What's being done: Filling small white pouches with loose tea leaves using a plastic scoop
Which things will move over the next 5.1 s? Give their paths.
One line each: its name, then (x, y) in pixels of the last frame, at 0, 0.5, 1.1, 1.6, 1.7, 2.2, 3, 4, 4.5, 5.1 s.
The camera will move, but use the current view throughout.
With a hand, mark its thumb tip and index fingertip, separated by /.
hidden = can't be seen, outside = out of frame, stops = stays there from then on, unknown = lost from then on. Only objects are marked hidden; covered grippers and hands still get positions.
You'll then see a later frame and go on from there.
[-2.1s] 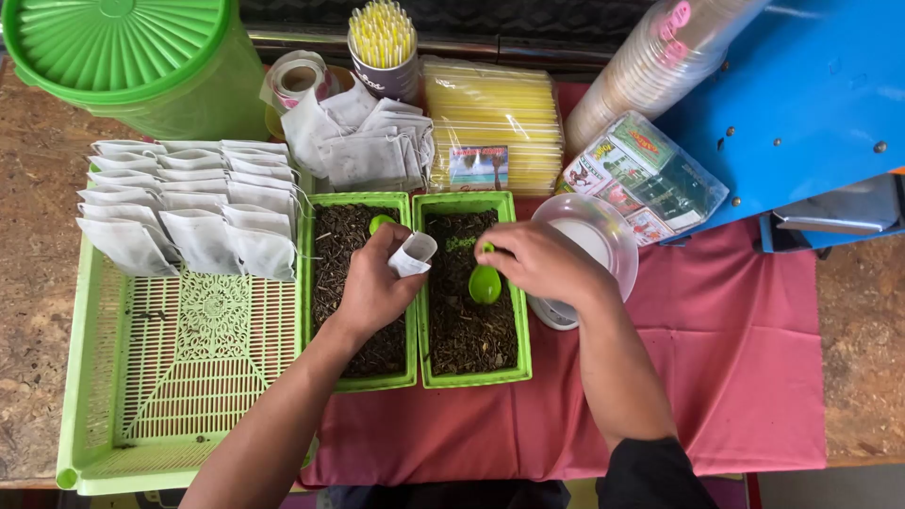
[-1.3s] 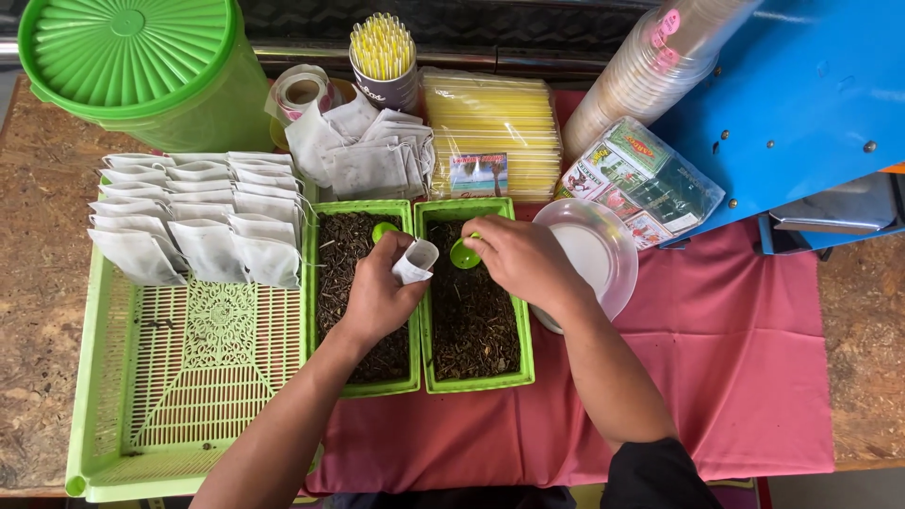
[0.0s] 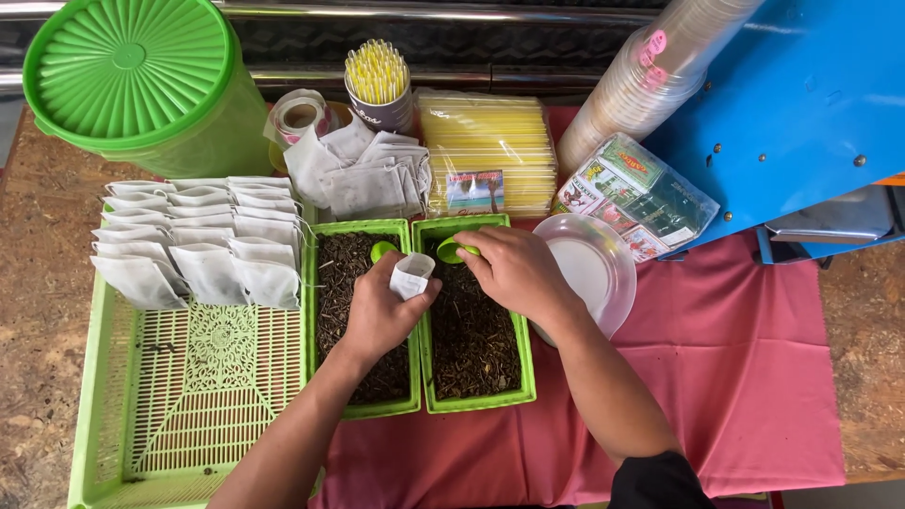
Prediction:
green plastic scoop: (454, 250) (452, 249) (457, 239) (459, 241) (468, 242) (473, 257) (449, 273) (458, 276) (458, 277) (480, 254)
left hand: (436, 287)/(417, 276) (428, 287)/(417, 277) (420, 295)/(418, 276) (418, 295)/(417, 277) (418, 296)/(416, 278) (416, 291)/(419, 279) stops
right hand: (462, 249)/(454, 238) (462, 252)/(453, 237) (470, 252)/(453, 229) (474, 256)/(455, 231) (483, 254)/(466, 230) (489, 260)/(475, 250) (465, 270)/(448, 257) (456, 286)/(463, 295) (448, 280)/(445, 287) (486, 255)/(478, 251)

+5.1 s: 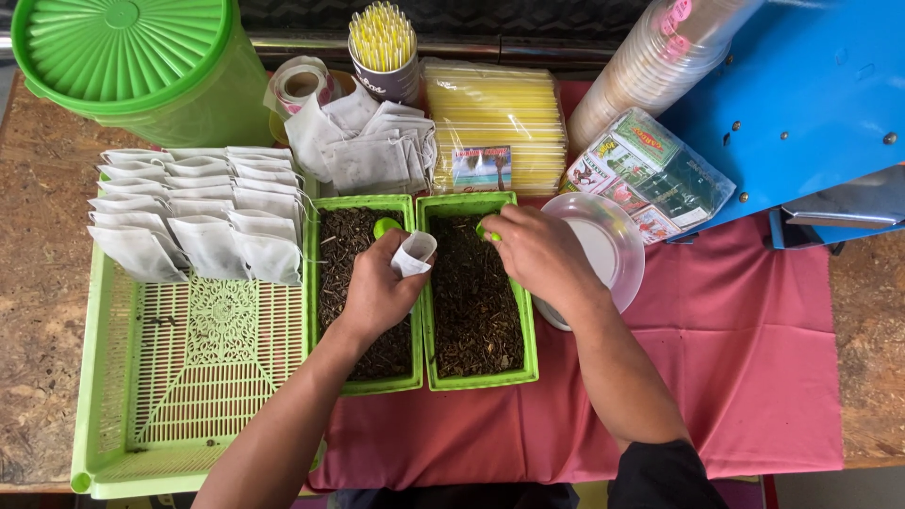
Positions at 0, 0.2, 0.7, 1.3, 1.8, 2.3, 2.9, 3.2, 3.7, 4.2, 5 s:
green plastic scoop: (485, 232) (486, 253) (480, 234) (481, 227) (457, 238) (456, 262) (465, 263) (482, 255) (494, 237) (503, 224) (503, 218)
open white tea pouch: (414, 254) (414, 253) (415, 254) (416, 255) (418, 255) (418, 255) (418, 256) (418, 255) (387, 231) (407, 244) (415, 242)
left hand: (422, 265)/(420, 257) (424, 265)/(423, 257) (425, 264)/(421, 257) (424, 267)/(419, 257) (424, 268)/(419, 257) (427, 267)/(419, 256) (425, 269)/(420, 256) (422, 269)/(419, 256) (419, 230)/(413, 229) (433, 246)/(422, 242) (437, 252)/(429, 247)
right hand: (492, 233)/(483, 229) (489, 246)/(486, 252) (484, 224)/(484, 226) (490, 220)/(482, 216) (465, 233)/(453, 231) (454, 250)/(451, 248) (467, 243)/(467, 258) (490, 228)/(488, 242) (512, 200)/(502, 214) (522, 183)/(513, 200) (526, 175)/(516, 193)

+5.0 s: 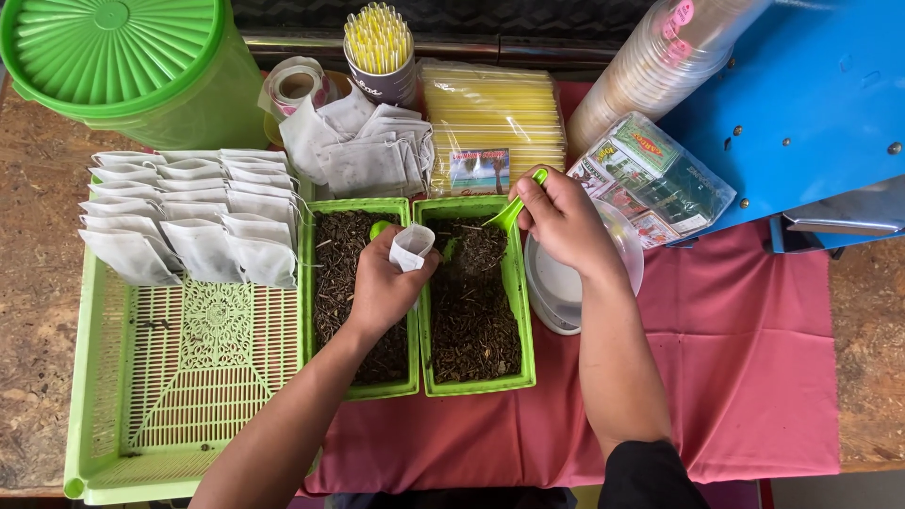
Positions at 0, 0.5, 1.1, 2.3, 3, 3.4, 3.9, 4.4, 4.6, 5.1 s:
green plastic scoop: (501, 223) (500, 228) (502, 224) (502, 229) (500, 231) (505, 223) (478, 233) (469, 232) (472, 228) (464, 232)
open white tea pouch: (412, 247) (413, 247) (412, 249) (418, 251) (421, 252) (438, 267) stops
left hand: (433, 258)/(425, 253) (433, 260)/(426, 252) (433, 260)/(427, 250) (441, 268)/(430, 254) (442, 272)/(430, 257) (455, 282)/(439, 262) (460, 285)/(425, 255) (459, 281)/(412, 241) (470, 294)/(422, 235) (459, 286)/(433, 229)
right hand: (524, 181)/(513, 199) (523, 183)/(513, 201) (527, 179)/(518, 199) (526, 183)/(515, 199) (520, 185)/(509, 197) (534, 177)/(523, 192) (503, 193)/(495, 206) (490, 199)/(483, 210) (495, 196)/(486, 207) (486, 204)/(477, 214)

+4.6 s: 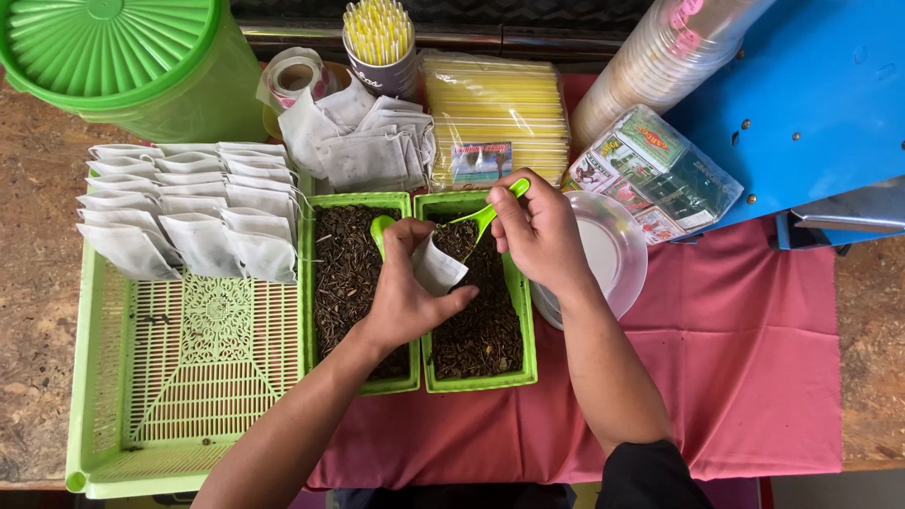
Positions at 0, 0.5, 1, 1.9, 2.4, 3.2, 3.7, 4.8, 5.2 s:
green plastic scoop: (475, 223) (466, 227) (461, 231) (453, 235) (456, 235) (454, 237) (455, 237) (439, 251) (433, 254)
left hand: (473, 290)/(424, 230) (462, 282)/(435, 225) (444, 277)/(429, 247) (446, 270)/(414, 237) (464, 278)/(432, 230) (453, 272)/(429, 242) (444, 272)/(426, 243) (442, 271)/(422, 241) (449, 275)/(424, 237)
right hand: (499, 192)/(489, 203) (489, 199)/(480, 210) (480, 205)/(473, 215) (474, 215)/(470, 219) (480, 213)/(473, 222) (474, 215)/(468, 218) (479, 213)/(473, 219) (457, 243)/(456, 240) (451, 258)/(446, 256)

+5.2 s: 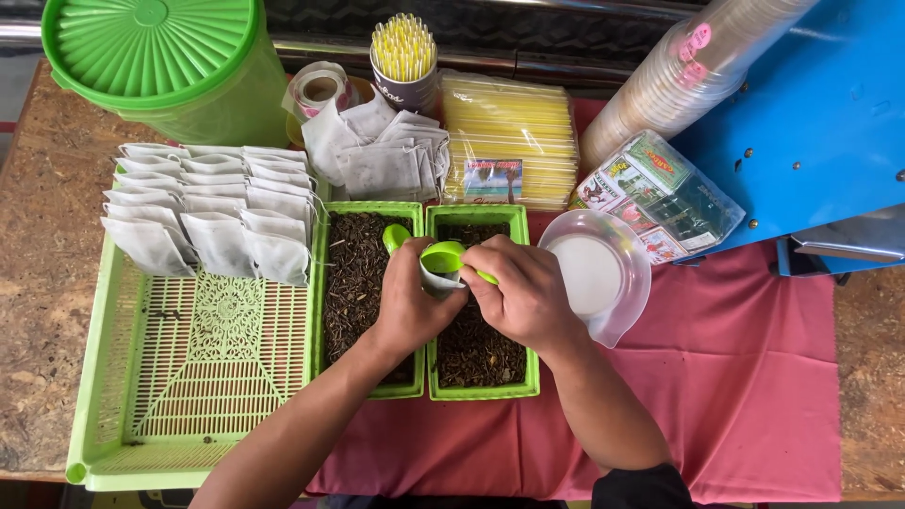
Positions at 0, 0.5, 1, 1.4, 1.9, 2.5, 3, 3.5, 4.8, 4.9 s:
green plastic scoop: (448, 260) (446, 251) (450, 247) (448, 247) (507, 219) (484, 229) (489, 238) (490, 257) (499, 282) (500, 314)
open white tea pouch: (440, 279) (430, 273) (429, 270) (432, 271) (424, 260) stops
left hand: (457, 284)/(436, 246) (441, 280)/(426, 248) (435, 281)/(421, 232) (446, 275)/(423, 233) (447, 268)/(426, 243) (450, 270)/(425, 242) (449, 269)/(425, 243) stops
right hand: (465, 264)/(460, 263) (473, 247)/(464, 244) (485, 236)/(476, 236) (485, 240)/(476, 237) (524, 206)/(522, 203) (495, 232)/(487, 223) (502, 237)/(494, 231) (499, 248)/(493, 244) (505, 252)/(503, 271) (494, 263)/(497, 281)

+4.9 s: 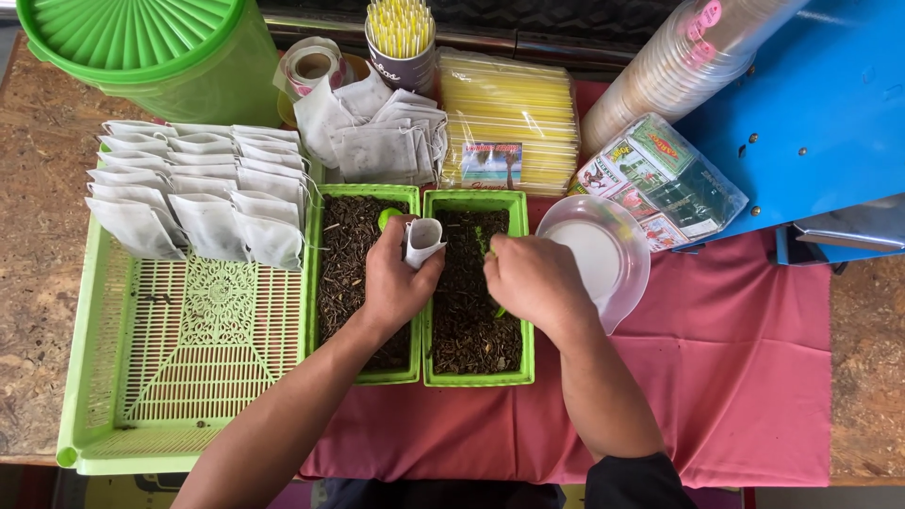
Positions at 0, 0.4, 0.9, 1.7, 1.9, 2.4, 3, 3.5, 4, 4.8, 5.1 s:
green plastic scoop: (496, 300) (475, 240) (474, 217) (465, 256) (471, 251) (504, 227) (513, 216) stops
left hand: (439, 250)/(422, 224) (437, 249)/(420, 223) (441, 250)/(421, 222) (428, 255)/(413, 219) (428, 252)/(410, 217) (427, 260)/(412, 218) (436, 261)/(411, 215) (422, 264)/(394, 200) (422, 269)/(404, 214) (430, 268)/(413, 215) (428, 269)/(414, 215)
right hand: (491, 248)/(493, 266) (486, 217)/(488, 221) (487, 209)/(481, 205) (465, 240)/(462, 248) (477, 232)/(470, 241) (522, 197)/(516, 210) (546, 180)/(531, 191) (551, 178)/(536, 191) (553, 176)/(538, 188) stops

